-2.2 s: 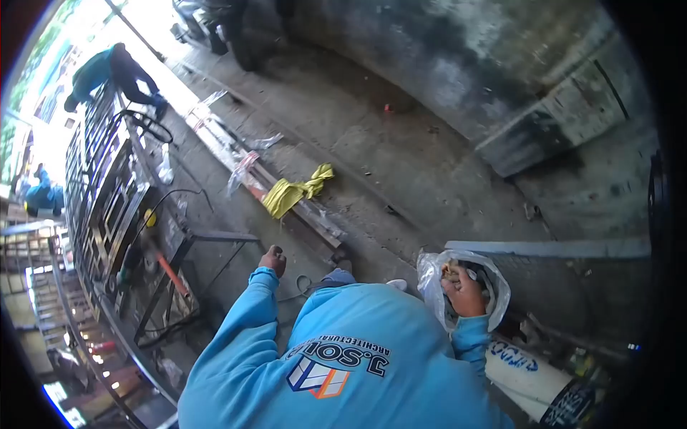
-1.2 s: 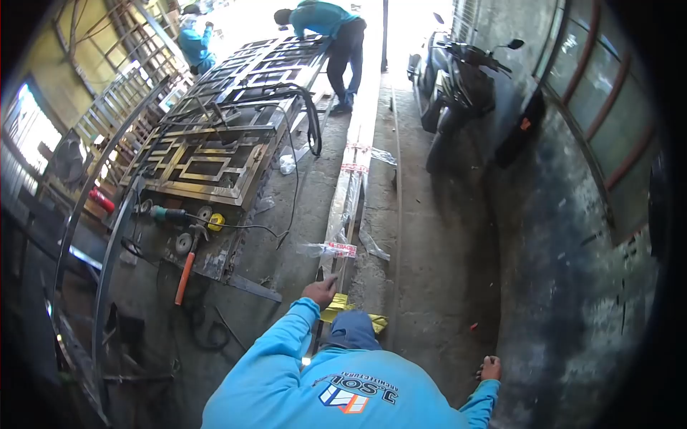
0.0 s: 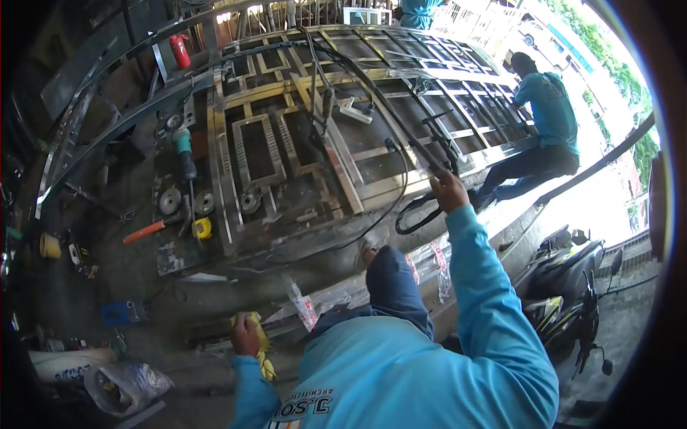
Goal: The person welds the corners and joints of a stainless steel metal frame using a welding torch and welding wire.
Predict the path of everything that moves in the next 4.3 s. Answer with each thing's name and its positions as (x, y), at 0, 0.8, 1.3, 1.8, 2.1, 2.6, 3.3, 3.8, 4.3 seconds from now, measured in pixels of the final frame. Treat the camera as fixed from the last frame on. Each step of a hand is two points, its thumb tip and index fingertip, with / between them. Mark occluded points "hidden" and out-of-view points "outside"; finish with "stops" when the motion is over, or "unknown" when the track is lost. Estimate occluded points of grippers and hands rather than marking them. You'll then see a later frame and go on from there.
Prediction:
black TIG welding torch: (443, 148) (434, 130) (518, 40) outside (298, 144) (320, 225) stops
thin welding filler wire: (237, 316) (236, 280) (338, 243) (381, 217) (370, 213) (362, 215) (353, 222) stops
left hand: (249, 318)/(251, 317) (242, 278)/(245, 275) (314, 241)/(316, 236) (377, 217)/(372, 215) (369, 214)/(368, 210) (366, 220)/(364, 215) (358, 225)/(356, 219) stops
right hand: (431, 180)/(438, 173) (444, 143)/(440, 143) (493, 48)/(486, 49) outside (344, 137)/(305, 110) (344, 208)/(315, 222) (338, 213)/(313, 220) stops

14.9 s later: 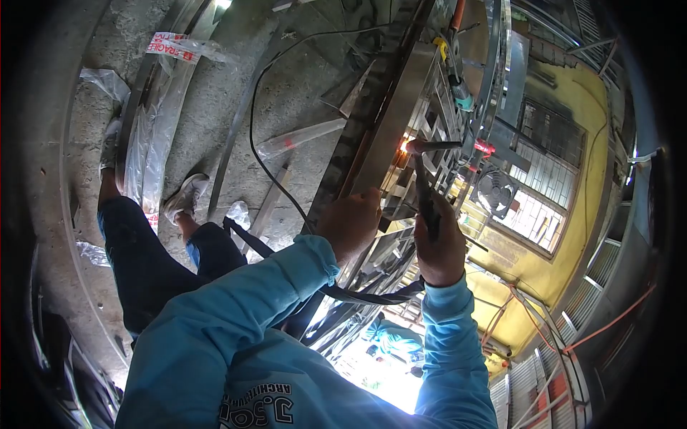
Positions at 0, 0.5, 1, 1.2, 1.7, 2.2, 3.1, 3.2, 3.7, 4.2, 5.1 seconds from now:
thin welding filler wire: (380, 190) (382, 185) (383, 184) (383, 185) (383, 183) (382, 185) (207, 149) (209, 152) (362, 189) (379, 189) (383, 185)
left hand: (373, 209)/(368, 206) (382, 200)/(372, 198) (378, 200)/(373, 197) (381, 200)/(372, 199) (381, 198)/(374, 197) (380, 207)/(370, 201) (212, 156)/(218, 162) (215, 160)/(221, 163) (361, 195)/(358, 192) (380, 196)/(376, 192) (384, 195)/(378, 196)

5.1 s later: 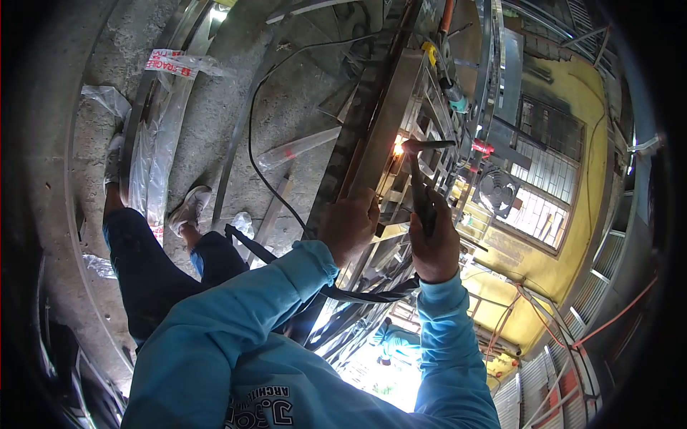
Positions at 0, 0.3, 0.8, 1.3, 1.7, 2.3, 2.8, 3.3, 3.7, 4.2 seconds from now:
left hand: (377, 201)/(371, 202) (375, 211)/(373, 207) (379, 198)/(374, 200) (372, 215)/(372, 208) (379, 200)/(374, 200) (379, 197)/(373, 197) (380, 195)/(373, 196) (377, 203)/(375, 201) (379, 194)/(374, 196) (381, 192)/(374, 193)

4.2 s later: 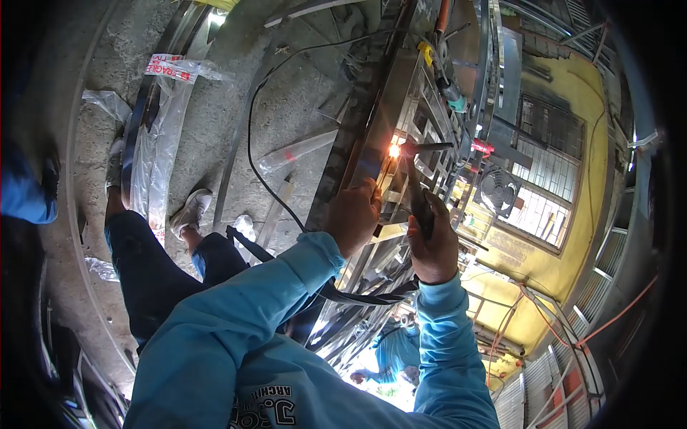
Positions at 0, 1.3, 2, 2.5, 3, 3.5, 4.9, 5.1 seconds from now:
black TIG welding torch: (416, 193) (414, 192) (415, 196) (409, 198) (403, 202) (402, 205) (408, 206) (410, 208)
thin welding filler wire: (376, 181) (371, 194) (346, 200) (99, 184) hidden hidden hidden hidden
left hand: (378, 192)/(372, 193) (372, 209)/(366, 209) (350, 213)/(343, 214) (104, 180)/(112, 183) unknown
right hand: (412, 220)/(430, 191) (411, 223)/(426, 192) (411, 224)/(428, 192) (404, 225)/(418, 197) (399, 234)/(407, 199) (390, 237)/(399, 205) (393, 244)/(399, 211) (394, 244)/(402, 212)

